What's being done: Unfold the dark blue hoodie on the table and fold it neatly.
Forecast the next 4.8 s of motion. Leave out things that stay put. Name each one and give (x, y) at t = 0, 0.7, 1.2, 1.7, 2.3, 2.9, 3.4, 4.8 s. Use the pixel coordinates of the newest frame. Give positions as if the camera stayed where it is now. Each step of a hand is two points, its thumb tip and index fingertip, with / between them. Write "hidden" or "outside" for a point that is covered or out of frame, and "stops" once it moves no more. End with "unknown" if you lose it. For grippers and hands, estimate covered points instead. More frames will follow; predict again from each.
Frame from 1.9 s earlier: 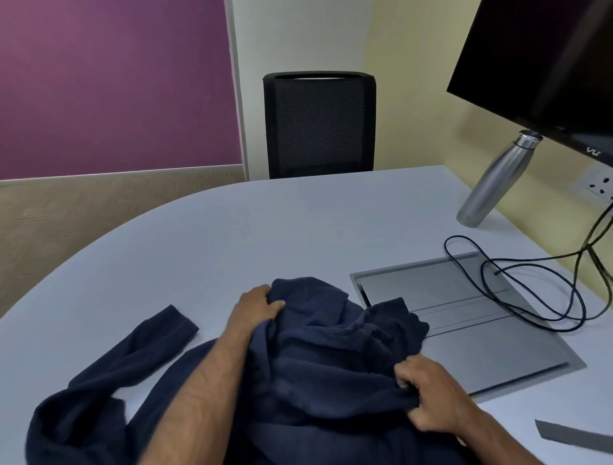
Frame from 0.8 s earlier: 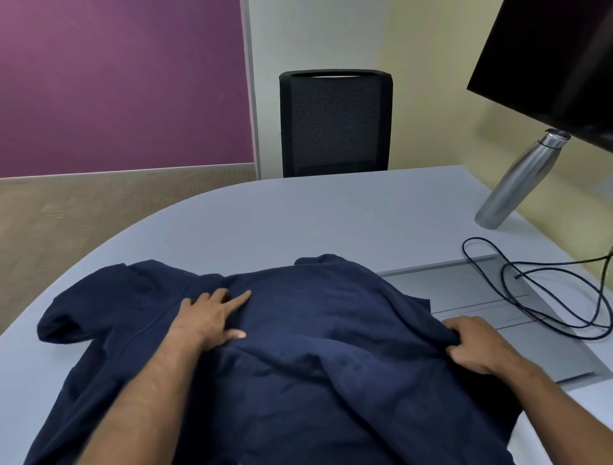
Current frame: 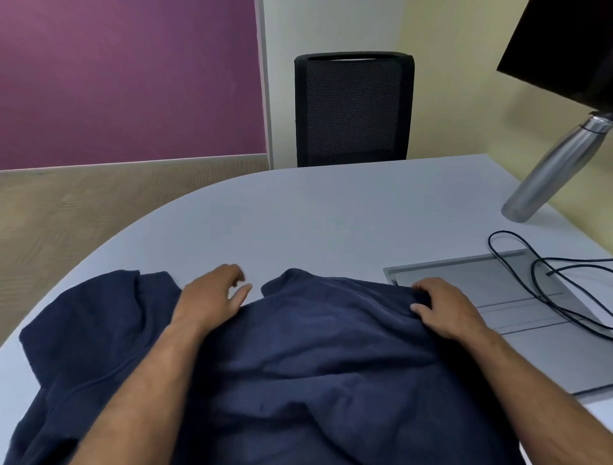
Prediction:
dark blue hoodie: (311, 388) (309, 362) (316, 377) (319, 346) (317, 335) (313, 323) (305, 321) (290, 326)
left hand: (249, 283)/(243, 283) (249, 217)/(255, 212) (298, 318)/(300, 283) (294, 275)/(268, 248) (298, 278)/(273, 245) (271, 250)/(237, 231) (246, 250)/(228, 231) (256, 377)/(242, 329)
right hand: (411, 308)/(413, 290) (399, 214)/(399, 194) (423, 326)/(419, 307) (422, 259)/(422, 234) (387, 285)/(404, 259) (385, 284)/(404, 256) (385, 284)/(404, 256) (373, 352)/(398, 312)

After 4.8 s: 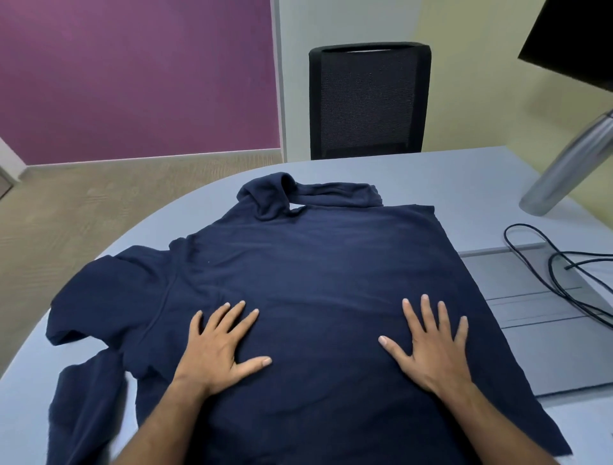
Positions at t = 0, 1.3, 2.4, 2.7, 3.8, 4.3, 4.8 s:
dark blue hoodie: (302, 312) (293, 337) (306, 388) (310, 395) (306, 379) (288, 352) (264, 305)
left hand: (269, 358)/(256, 314) (175, 460)/(132, 429) outside outside outside (116, 403)/(100, 405) (78, 340)/(70, 338)
right hand: (383, 339)/(409, 301) (428, 412)/(449, 362) outside outside outside (302, 404)/(293, 390) (135, 285)/(140, 268)

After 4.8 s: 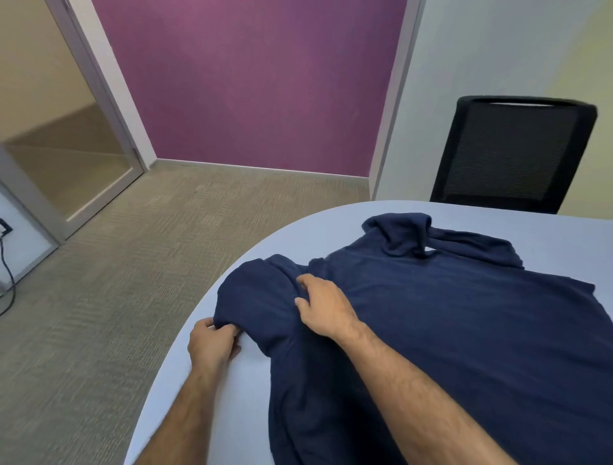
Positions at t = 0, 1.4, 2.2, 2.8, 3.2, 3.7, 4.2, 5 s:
dark blue hoodie: (417, 350) (393, 344) (408, 359) (429, 396) (446, 431) (453, 447) (447, 436) (463, 387)
left hand: (234, 331)/(228, 327) (207, 316)/(196, 331) (331, 363)/(319, 335) outside/(335, 389) outside/(326, 421) outside/(344, 457) outside (409, 411)/(428, 411)
right hand: (298, 297)/(299, 281) (267, 316)/(273, 308) (367, 355)/(377, 330) outside outside outside outside outside

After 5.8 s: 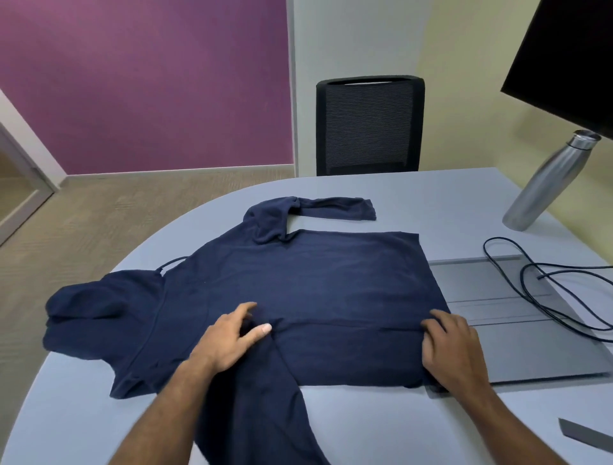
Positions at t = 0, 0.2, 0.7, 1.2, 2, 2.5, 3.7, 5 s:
dark blue hoodie: (283, 307) (276, 308) (274, 311) (272, 311) (264, 317) (266, 322) (275, 307) (272, 364)
left hand: (270, 327)/(257, 306) (209, 380)/(204, 321) (135, 363)/(158, 357) (136, 363)/(142, 353) (264, 366)/(271, 358) (248, 337)/(249, 330) (291, 322)/(280, 308) (242, 432)/(227, 372)
right hand: (430, 339)/(429, 333) (399, 353)/(404, 336) (398, 356)/(404, 329) (394, 355)/(402, 326) (357, 464)/outside (412, 451)/(411, 443) (400, 323)/(405, 313) (400, 421)/(421, 380)

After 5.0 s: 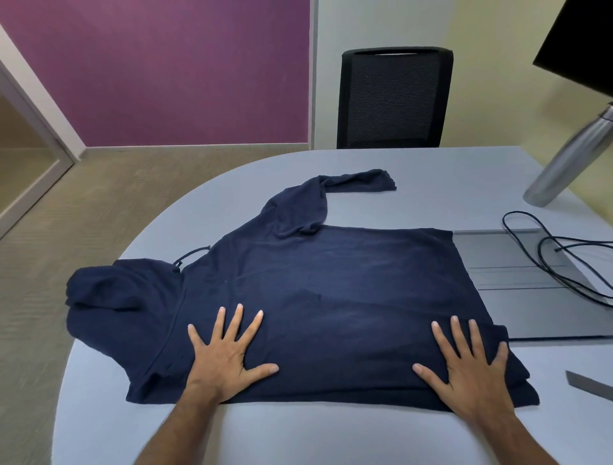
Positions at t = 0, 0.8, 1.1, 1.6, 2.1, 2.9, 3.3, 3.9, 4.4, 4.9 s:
dark blue hoodie: (302, 312) (312, 387) (308, 394) (307, 395) (321, 365) (324, 367) (315, 395) (315, 404) (308, 396) (297, 398)
left hand: (276, 364)/(260, 315) outside/(255, 398) outside/(252, 406) (279, 373)/(269, 345) (312, 287)/(324, 269) (292, 301)/(294, 297) (293, 355)/(294, 352) (297, 391)/(295, 385) (346, 412)/(338, 375) (241, 314)/(250, 279)
right hand: (420, 365)/(440, 334) (453, 464)/(474, 417) outside/(474, 424) (479, 382)/(483, 372) (457, 285)/(448, 266) (499, 339)/(479, 321) (519, 389)/(498, 368) (510, 419)/(506, 398) (444, 360)/(450, 324) (421, 352)/(434, 333)

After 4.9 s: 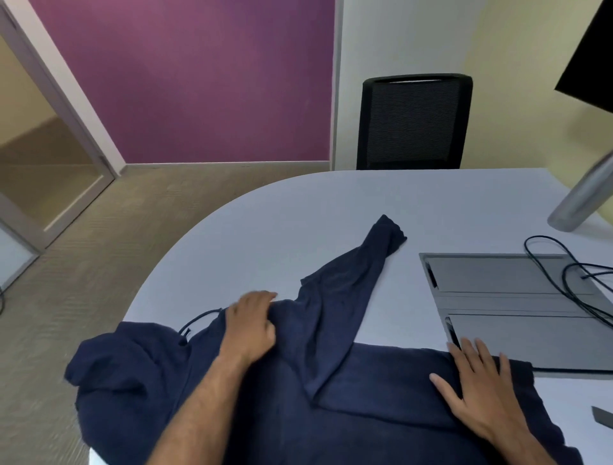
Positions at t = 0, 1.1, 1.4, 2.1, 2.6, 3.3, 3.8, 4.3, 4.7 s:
dark blue hoodie: (311, 412) (306, 423) (305, 422) (306, 407) (310, 366) (310, 373) (313, 393) (316, 440) (319, 445)
left hand: (261, 327)/(270, 294) (199, 355)/(214, 342) (195, 345)/(199, 346) (306, 308)/(293, 306) (340, 345)/(335, 340) (330, 355)/(336, 352) (322, 367)/(318, 361) (291, 435)/(305, 430) outside
right hand: (435, 375)/(450, 357) (430, 375)/(445, 346) (430, 375)/(445, 343) (426, 333)/(431, 327) (387, 247)/(389, 240) (437, 277)/(442, 281) (471, 309)/(474, 289) (513, 371)/(522, 353) (538, 433)/(543, 416)

